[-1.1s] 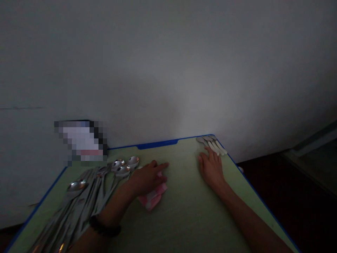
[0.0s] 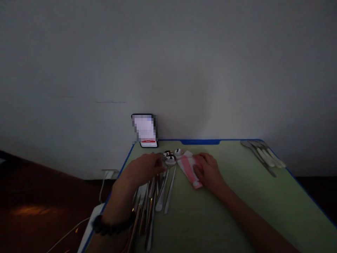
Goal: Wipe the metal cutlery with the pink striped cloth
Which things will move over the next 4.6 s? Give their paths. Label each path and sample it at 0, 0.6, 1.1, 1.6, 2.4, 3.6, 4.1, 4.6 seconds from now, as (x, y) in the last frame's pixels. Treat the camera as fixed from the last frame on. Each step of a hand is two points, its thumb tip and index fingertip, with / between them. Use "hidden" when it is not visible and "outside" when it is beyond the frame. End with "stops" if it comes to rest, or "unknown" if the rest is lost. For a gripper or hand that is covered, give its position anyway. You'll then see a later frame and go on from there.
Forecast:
pink and white striped cloth: (191, 169) (192, 173) (192, 173) (195, 170) (219, 138) (218, 159) (207, 167) (240, 182)
metal spoon: (165, 180) (165, 180) (169, 178) (168, 171) (197, 161) (194, 162) (193, 158) (203, 166)
left hand: (164, 168)/(161, 168) (168, 174)/(166, 172) (172, 172)/(168, 171) (172, 168)/(172, 165) (195, 166)/(195, 164) (190, 163)/(187, 171) (191, 160)/(187, 167) (196, 168)/(189, 179)
right hand: (197, 167)/(194, 157) (197, 171)/(193, 162) (197, 170)/(194, 162) (200, 167)/(197, 160) (227, 145)/(223, 141) (211, 159)/(206, 165) (203, 154)/(201, 153) (232, 167)/(214, 160)

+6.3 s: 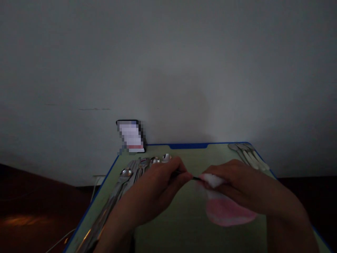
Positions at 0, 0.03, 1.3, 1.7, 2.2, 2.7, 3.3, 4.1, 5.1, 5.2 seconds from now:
pink and white striped cloth: (225, 204) (224, 206) (221, 197) (217, 194) (207, 193) (207, 165) (209, 180) (204, 182) (203, 190) (209, 184)
metal spoon: (196, 179) (197, 179) (189, 174) (185, 173) (184, 178) (178, 177) (179, 174) (181, 172) stops
left hand: (189, 175)/(184, 180) (192, 176)/(187, 180) (171, 170)/(167, 181) (159, 166)/(160, 176) (184, 187)/(187, 190) (171, 179)/(170, 188) (173, 178)/(169, 187) (173, 176)/(173, 184) stops
right hand: (209, 187)/(210, 193) (208, 187)/(210, 194) (200, 183)/(199, 183) (206, 183)/(204, 179) (196, 182)/(195, 181) (207, 155)/(201, 151) (201, 168)/(194, 162) (204, 161)/(200, 159) (208, 176)/(197, 146) (208, 167)/(202, 141)

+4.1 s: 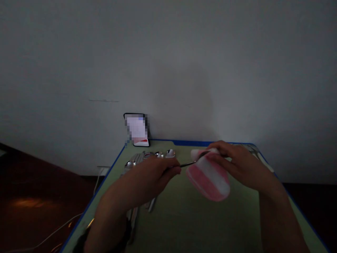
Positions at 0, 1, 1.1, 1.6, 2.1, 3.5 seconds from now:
pink and white striped cloth: (209, 176) (207, 184) (213, 178) (214, 176) (226, 184) (229, 145)
metal spoon: (186, 165) (185, 164) (185, 164) (187, 167) (195, 171) (204, 149)
left hand: (179, 168)/(178, 176) (178, 167)/(176, 175) (177, 168)/(175, 176) (182, 169)/(180, 175) (188, 174)/(188, 181) (200, 156)/(196, 165)
right hand: (210, 156)/(205, 154) (212, 171)/(203, 142) (213, 162)/(208, 137) (206, 163)/(196, 161) (208, 166)/(207, 160) (233, 136)/(230, 125)

